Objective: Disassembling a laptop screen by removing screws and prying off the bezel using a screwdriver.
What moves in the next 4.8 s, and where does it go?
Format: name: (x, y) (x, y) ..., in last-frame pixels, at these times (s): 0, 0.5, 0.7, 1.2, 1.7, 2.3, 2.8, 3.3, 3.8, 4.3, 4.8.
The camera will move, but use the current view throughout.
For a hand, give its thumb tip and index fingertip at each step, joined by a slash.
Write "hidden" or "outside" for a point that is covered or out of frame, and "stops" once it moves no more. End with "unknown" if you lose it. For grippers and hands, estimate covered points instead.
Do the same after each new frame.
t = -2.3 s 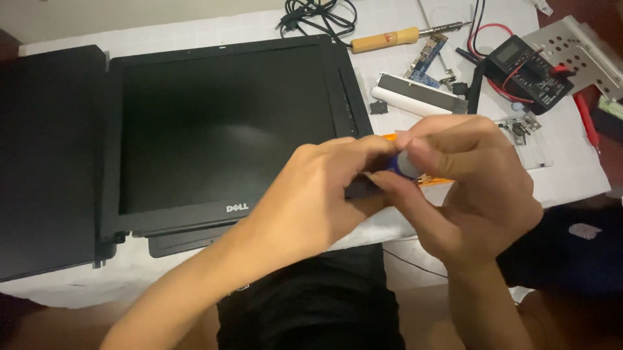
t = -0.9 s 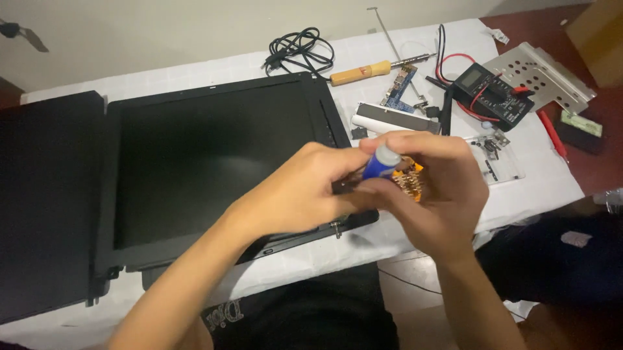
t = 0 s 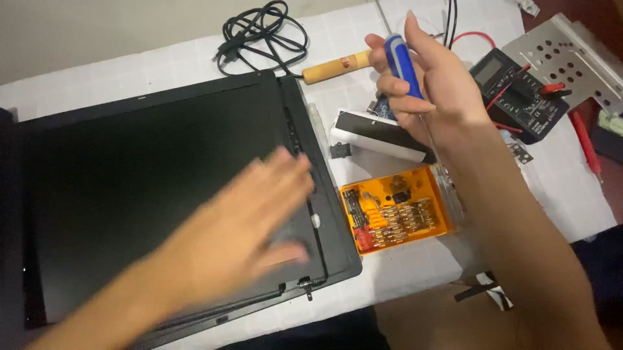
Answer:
blue and grey screwdriver: (410, 86) (407, 90) (403, 90) (402, 92) (401, 99) (402, 104) (412, 101) stops
Dell laptop screen panel: (161, 199) (165, 189) (167, 187) (182, 193) (182, 190) (174, 183) (181, 169) stops
left hand: (307, 258)/(315, 186) (311, 173)/(310, 112) (314, 171)/(311, 114) (325, 175)/(325, 118) (345, 184)/(334, 127) (304, 145)/(300, 86) (315, 130)/(318, 90) (326, 170)/(360, 160) (345, 189)/(340, 189) (343, 206)/(352, 187) (352, 212)/(359, 178)
right hand: (407, 19)/(373, 39) (395, 25)/(364, 47) (390, 29)/(361, 52) (386, 30)/(358, 56) (386, 41)/(354, 59) (377, 30)/(390, 76) (383, 31)/(401, 67) (379, 32)/(399, 69) (380, 31)/(399, 69) (381, 34)/(398, 69) (382, 36)/(397, 70)

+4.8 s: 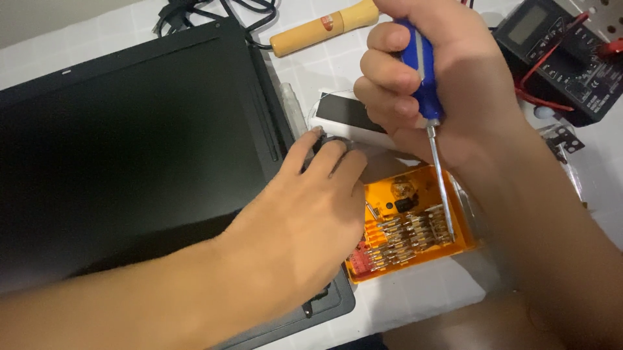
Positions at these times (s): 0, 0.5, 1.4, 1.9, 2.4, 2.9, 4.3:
blue and grey screwdriver: (427, 99) (374, 187) (283, 266) outside outside outside (548, 256)
Dell laptop screen panel: (115, 194) (115, 194) (170, 174) (168, 163) stops
left hand: (345, 241)/(353, 195) (66, 273)/(73, 274) outside outside outside outside (200, 332)/(212, 311)
right hand: outside/(404, 48) (314, 148)/(333, 190) (240, 273)/(251, 262) outside (1, 347)/outside (21, 329)/outside (472, 222)/(451, 228)

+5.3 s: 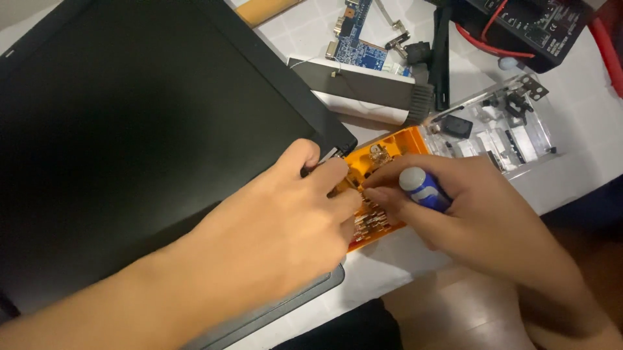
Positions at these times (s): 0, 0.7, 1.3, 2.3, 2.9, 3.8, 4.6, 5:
blue and grey screwdriver: (430, 194) (428, 193) (422, 194) (438, 191) (431, 196) (423, 197) (186, 290) outside
left hand: (319, 238)/(322, 235) (327, 238)/(342, 233) (354, 251)/(350, 196) (291, 232)/(320, 235) (310, 236)/(343, 227) (331, 229)/(344, 222) outside outside
right hand: (376, 195)/(371, 197) (375, 195)/(370, 198) (367, 197)/(363, 195) (362, 211)/(364, 196) (364, 215)/(356, 199) (362, 217)/(347, 202) (122, 341)/(125, 316) outside

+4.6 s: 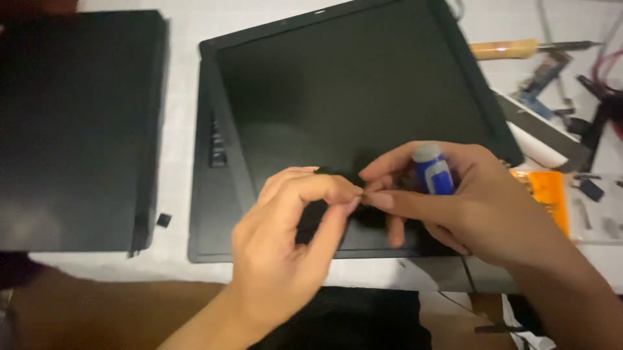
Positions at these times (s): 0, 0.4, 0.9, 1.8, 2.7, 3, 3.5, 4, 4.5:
blue and grey screwdriver: (437, 180) (315, 162) (304, 171) (192, 179) (206, 209) (213, 216) (219, 223) (221, 244) (208, 249)
left hand: (346, 196)/(346, 202) (225, 221)/(226, 223) (223, 262)/(242, 246) (237, 234)/(236, 233) (228, 239)/(239, 240) (231, 248)/(233, 246) (236, 250)/(218, 259) (234, 255)/(240, 241) (229, 264)/(212, 245)
right hand: (371, 195)/(361, 186) (257, 175)/(257, 177) (248, 143)/(254, 158) (91, 133)/(131, 167) (98, 203)/(128, 208) (149, 263)/(121, 219) (168, 265)/(144, 210) (189, 285)/(158, 245) (161, 275)/(162, 241)

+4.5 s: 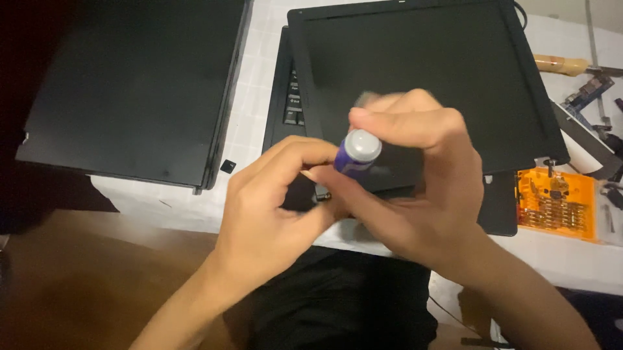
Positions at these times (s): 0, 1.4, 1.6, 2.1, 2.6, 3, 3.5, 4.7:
blue and grey screwdriver: (354, 159) (353, 146) (339, 160) (342, 133) (342, 161) (352, 155) (358, 140) (336, 143)
left hand: (345, 187)/(345, 162) (354, 179)/(354, 150) (336, 186)/(363, 159) (332, 166)/(347, 132) (326, 183)/(342, 167) (333, 188)/(356, 149) (352, 180)/(370, 145) (336, 173)/(356, 167)
right hand: (315, 173)/(364, 126) (332, 155)/(367, 119) (335, 165)/(337, 124) (345, 129)/(344, 87) (325, 182)/(338, 134) (319, 177)/(354, 138) (334, 134)/(338, 103) (303, 146)/(324, 113)

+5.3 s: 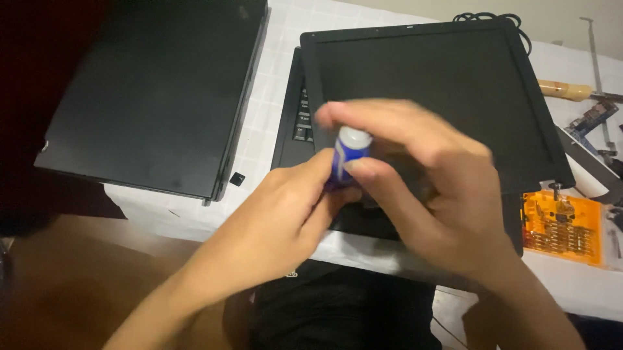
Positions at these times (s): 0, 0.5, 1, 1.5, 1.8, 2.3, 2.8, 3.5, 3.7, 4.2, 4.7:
blue and grey screwdriver: (347, 163) (347, 177) (361, 166) (296, 141) (312, 165) (306, 165) (314, 149) (352, 211) (352, 211) (352, 211) (364, 219)
Dell laptop screen panel: (428, 115) (428, 115) (428, 115) (424, 124) (423, 125) (432, 122) (434, 104) (430, 78) (432, 79) (431, 79) (427, 83)
left hand: (342, 192)/(367, 175) (328, 200)/(338, 202) (365, 203)/(369, 188) (312, 159)/(313, 151) (311, 179)/(304, 177) (313, 177)/(312, 179) (313, 163)/(310, 155) (344, 194)/(350, 191) (338, 184)/(345, 179) (340, 190)/(349, 187) (344, 184)/(343, 185)
right hand: (352, 157)/(343, 116) (331, 172)/(313, 153) (391, 163)/(351, 144) (349, 239)/(331, 175) (349, 241)/(346, 189) (351, 227)/(360, 197) (342, 209)/(347, 171) (369, 190)/(355, 153) (369, 188)/(357, 151) (366, 222)/(353, 195) (388, 265)/(376, 223)

